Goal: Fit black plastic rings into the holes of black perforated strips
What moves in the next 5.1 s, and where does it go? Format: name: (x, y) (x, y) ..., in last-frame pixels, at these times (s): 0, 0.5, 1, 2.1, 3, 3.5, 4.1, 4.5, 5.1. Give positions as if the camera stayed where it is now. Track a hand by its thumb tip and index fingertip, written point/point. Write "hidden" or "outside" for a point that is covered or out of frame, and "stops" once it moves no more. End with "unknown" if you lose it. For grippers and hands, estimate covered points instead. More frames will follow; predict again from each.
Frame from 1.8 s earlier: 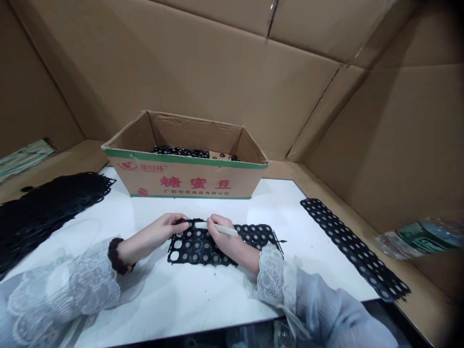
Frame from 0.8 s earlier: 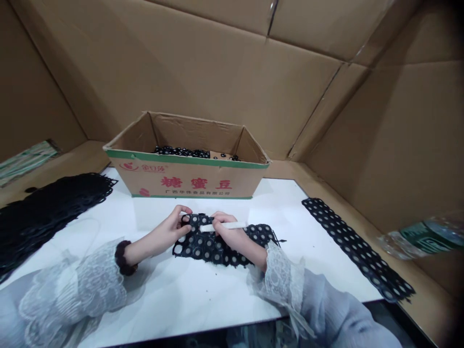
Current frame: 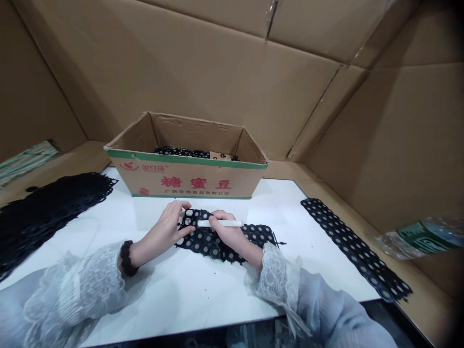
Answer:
white pen-shaped tool: (220, 223) (222, 226) (221, 227) (218, 231) (215, 230) (215, 231) (215, 234) (215, 231) (210, 231)
left hand: (194, 226)/(192, 211) (181, 206)/(181, 204) (194, 223)/(202, 222) (189, 224)/(185, 222) (190, 228)/(186, 225) (187, 228)/(184, 233) (161, 159)/(165, 154) (185, 245)/(182, 243) (180, 241)/(177, 244)
right hand: (210, 217)/(214, 230) (212, 220)/(214, 231) (209, 220)/(213, 233) (207, 228)/(211, 241) (203, 225)/(208, 237) (205, 225)/(210, 238) (202, 231)/(206, 237) (198, 229)/(205, 234) (198, 225)/(203, 233)

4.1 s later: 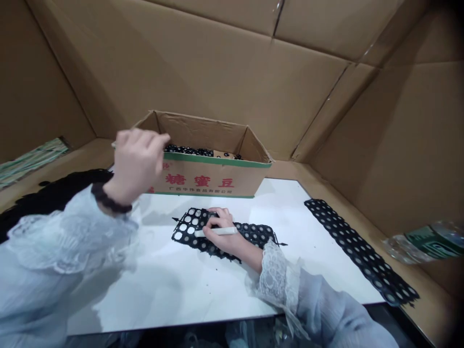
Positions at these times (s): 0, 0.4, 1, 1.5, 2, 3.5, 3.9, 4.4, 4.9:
black perforated strip: (221, 240) (222, 244) (225, 240) (231, 236) (232, 236) (222, 243) stops
white pen-shaped tool: (217, 232) (217, 229) (212, 228) (209, 233) (211, 232) (223, 221) (225, 219) (232, 214) (234, 216)
left hand: (166, 157)/(169, 151) (187, 241)/(184, 239) (183, 237)/(179, 240) (182, 230)/(180, 233) (170, 224)/(173, 228) (201, 216)/(199, 208) (197, 210)/(192, 211) (169, 141)/(169, 138) (206, 217)/(206, 219)
right hand: (205, 228)/(208, 234) (200, 226)/(207, 231) (200, 222)/(206, 230) (197, 231)/(202, 238) (199, 229)/(204, 235) (213, 213)/(220, 222) (217, 212)/(222, 223) (224, 211)/(228, 221) (224, 209)/(225, 224)

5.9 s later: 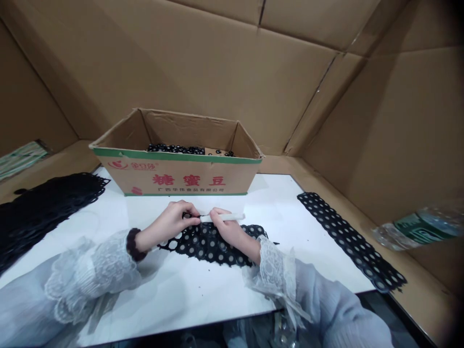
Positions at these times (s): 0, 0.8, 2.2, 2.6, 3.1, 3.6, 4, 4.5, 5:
left hand: (199, 218)/(196, 219) (195, 220)/(196, 228) (194, 228)/(200, 215) (195, 226)/(201, 215) (188, 216)/(189, 219) (170, 166)/(171, 160) (193, 234)/(191, 233) (192, 234)/(190, 230) (188, 230)/(190, 226)
right hand: (212, 211)/(219, 223) (210, 211)/(215, 225) (204, 221)/(211, 231) (206, 217)/(214, 227) (208, 218)/(216, 228) (206, 218)/(211, 231) (206, 220)/(208, 233) (205, 217)/(207, 227) (203, 216)/(209, 227)

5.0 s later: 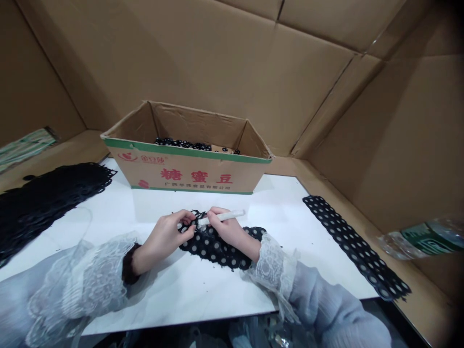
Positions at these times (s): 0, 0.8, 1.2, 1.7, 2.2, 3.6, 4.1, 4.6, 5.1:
white pen-shaped tool: (222, 217) (225, 213) (222, 219) (223, 218) (225, 219) (229, 217) (215, 221) (211, 224) (211, 225)
left hand: (193, 226)/(195, 222) (150, 153)/(153, 146) (183, 191)/(181, 186) (191, 235)/(194, 230) (189, 231)/(193, 224) (192, 226)/(192, 223) (186, 221)/(181, 222) stops
right hand: (209, 213)/(214, 224) (213, 210)/(215, 224) (209, 220)/(211, 233) (209, 218)/(211, 229) (210, 215)/(212, 228) (214, 213)/(213, 225) (202, 215)/(201, 229) (199, 217)/(196, 231) (195, 220)/(195, 232)

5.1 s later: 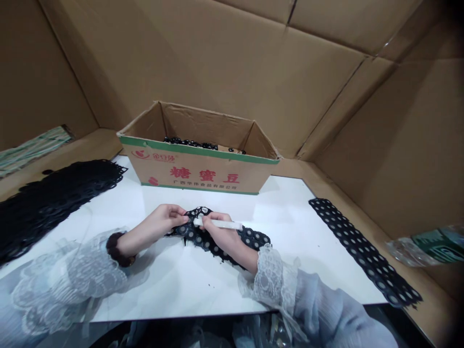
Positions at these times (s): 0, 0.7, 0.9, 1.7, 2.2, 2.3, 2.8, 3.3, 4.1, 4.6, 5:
black perforated strip: (218, 235) (217, 233) (217, 233) (217, 236) (220, 237) (221, 237) (221, 237) (227, 231) (229, 211) (246, 201) (255, 194)
white pen-shaped tool: (218, 223) (216, 224) (214, 225) (221, 224) (221, 227) (221, 227) (220, 229) (213, 240) (261, 188) (289, 181) (302, 179)
left hand: (193, 219)/(188, 219) (189, 219)/(184, 221) (184, 223)/(186, 215) (183, 221)/(181, 225) (182, 218)/(184, 222) (187, 218)/(184, 224) (186, 215)/(183, 220) (191, 219)/(187, 225) (207, 163)/(208, 155) (232, 155)/(228, 159) (248, 168)/(245, 158)
right hand: (203, 217)/(202, 229) (204, 217)/(206, 229) (202, 223)/(201, 232) (205, 221)/(206, 232) (211, 224)/(210, 232) (209, 224)/(209, 232) (208, 228)/(211, 237) (199, 228)/(204, 239) (222, 185)/(224, 191) (245, 169)/(244, 175) (257, 157)/(253, 168)

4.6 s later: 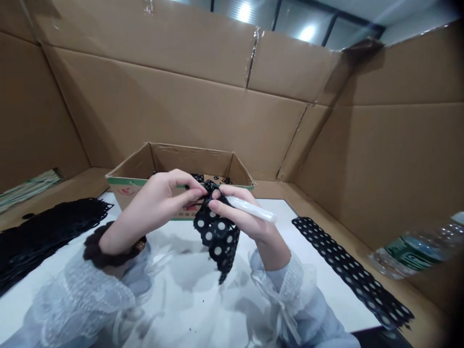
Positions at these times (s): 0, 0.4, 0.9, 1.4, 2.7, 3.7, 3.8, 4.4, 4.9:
black perforated strip: (216, 228) (222, 221) (227, 218) (223, 209) (218, 218) (224, 206) (223, 206) (221, 212) (213, 222)
white pen-shaped tool: (248, 208) (258, 205) (258, 200) (256, 202) (248, 203) (251, 203) (248, 204) (246, 196) (247, 195)
left hand: (202, 189)/(201, 192) (215, 199)/(213, 191) (187, 155)/(187, 147) (193, 165)/(194, 173) (212, 189)/(213, 196) (215, 189)/(218, 183) (214, 188)/(217, 185) (171, 155)/(170, 151) (202, 180)/(203, 185)
right hand: (210, 201)/(213, 205) (219, 190)/(220, 199) (226, 188)/(231, 190) (223, 191)/(227, 191) (215, 193)/(215, 196) (220, 190)/(225, 184) (220, 192)/(224, 183) (219, 193)/(220, 187) (224, 178)/(215, 190)

